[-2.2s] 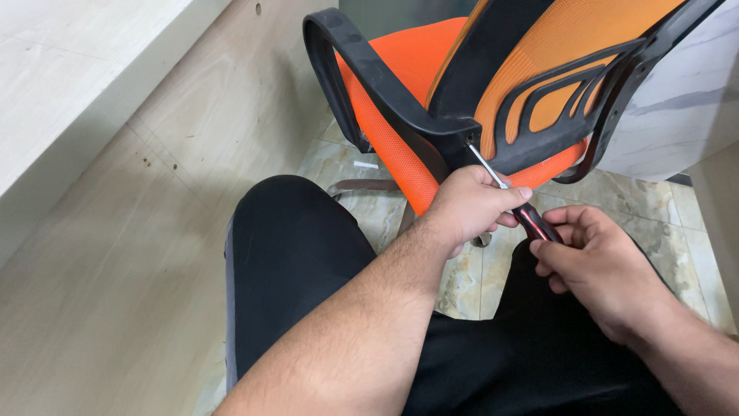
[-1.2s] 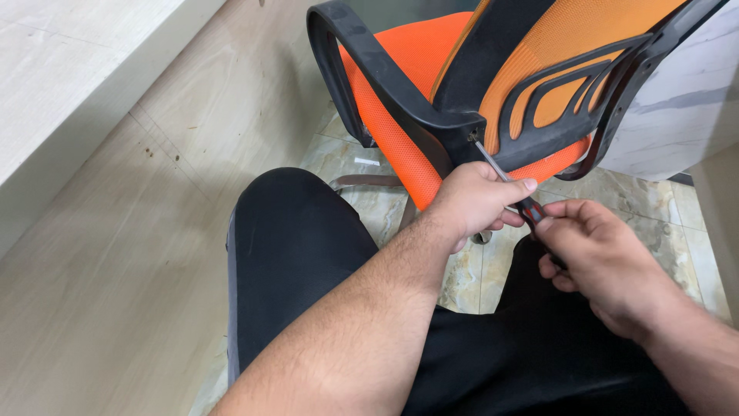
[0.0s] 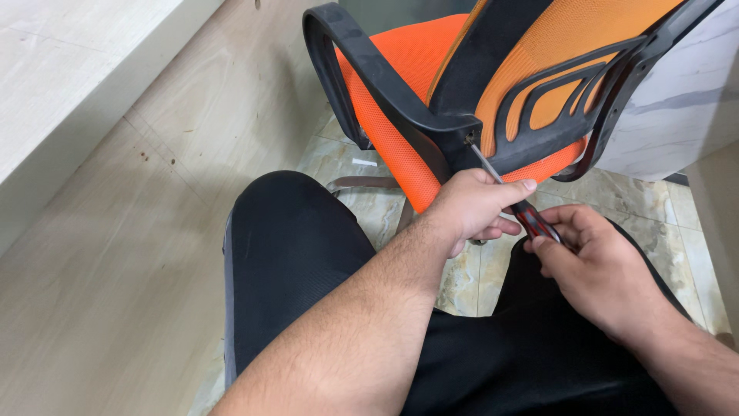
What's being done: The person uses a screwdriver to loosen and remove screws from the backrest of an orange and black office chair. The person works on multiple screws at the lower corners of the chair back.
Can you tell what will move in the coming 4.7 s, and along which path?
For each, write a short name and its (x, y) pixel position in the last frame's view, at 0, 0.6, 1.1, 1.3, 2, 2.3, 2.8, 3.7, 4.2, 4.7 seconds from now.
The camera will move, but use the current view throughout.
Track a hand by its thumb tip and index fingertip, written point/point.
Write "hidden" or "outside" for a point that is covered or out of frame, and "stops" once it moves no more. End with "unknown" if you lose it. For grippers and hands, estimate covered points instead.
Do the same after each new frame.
red and black screwdriver: (523, 209) (522, 203) (561, 194) (585, 193) (645, 199) (649, 194) (657, 180) (648, 200) (648, 200) (642, 201)
orange and black office chair: (506, 90) (508, 87) (520, 83) (527, 80) (504, 89) (490, 98) (481, 103) (474, 110) (478, 106) (468, 105)
left hand: (527, 186)/(512, 197) (471, 150)/(422, 163) (426, 131)/(397, 134) (425, 130)/(383, 133) (509, 173)/(487, 164) (506, 169)/(495, 150) (483, 158)/(485, 163) (528, 195)/(504, 172) (531, 194)/(505, 166) (625, 198)/(606, 178)
right hand: (542, 247)/(540, 228) (541, 232)/(529, 225) (585, 224)/(574, 219) (604, 224)/(593, 218) (670, 215)/(647, 215) (669, 211)/(652, 210) (674, 204)/(657, 198) (671, 234)/(675, 219) (663, 229)/(673, 216) (659, 233)/(671, 214)

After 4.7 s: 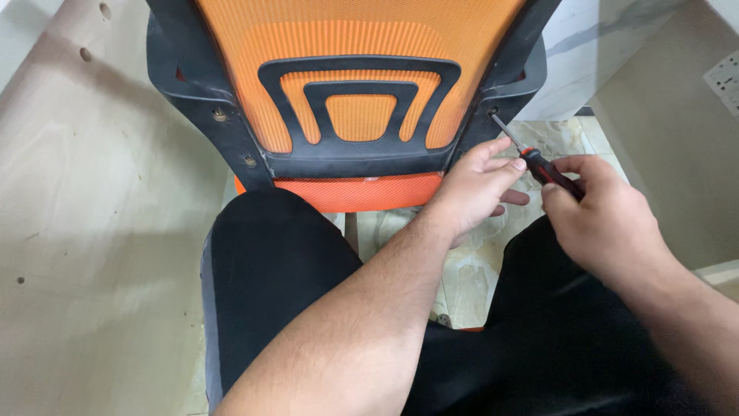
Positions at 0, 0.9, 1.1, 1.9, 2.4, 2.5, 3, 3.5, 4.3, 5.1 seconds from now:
red and black screwdriver: (536, 163) (559, 155) (563, 151) (575, 143) (581, 143) (576, 144) (567, 153) (542, 169) (555, 168) (548, 169)
orange and black office chair: (356, 91) (371, 95) (378, 90) (377, 90) (381, 94) (381, 95) (375, 92) (364, 93) stops
left hand: (520, 163)/(508, 144) (402, 158)/(418, 178) (411, 152)/(429, 169) (562, 126)/(555, 126) (486, 160)/(463, 151) (479, 158)/(459, 151) (462, 161)/(441, 154) (535, 151)/(538, 162) (561, 161)/(558, 164) (559, 166)/(553, 170)
right hand: (553, 193)/(566, 172) (579, 174)/(561, 170) (579, 173)/(558, 168) (614, 155)/(593, 169) (598, 166)/(590, 154) (598, 171)/(590, 158) (584, 178)/(585, 165) (567, 170)/(548, 174) (581, 185)/(563, 188) (563, 194)/(557, 199)

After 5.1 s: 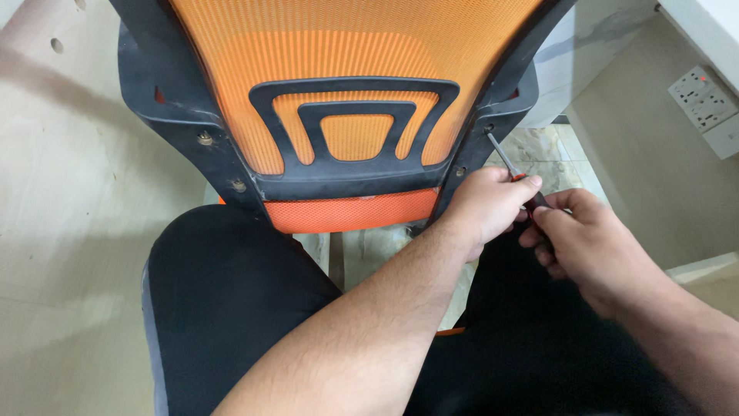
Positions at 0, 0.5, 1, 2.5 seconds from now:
left hand: (537, 185)/(531, 188) (537, 186)/(535, 186) (537, 187)/(537, 195) (548, 187)/(548, 198)
right hand: (541, 214)/(535, 217) (548, 203)/(533, 211) (546, 205)/(522, 216) (552, 203)/(529, 218)

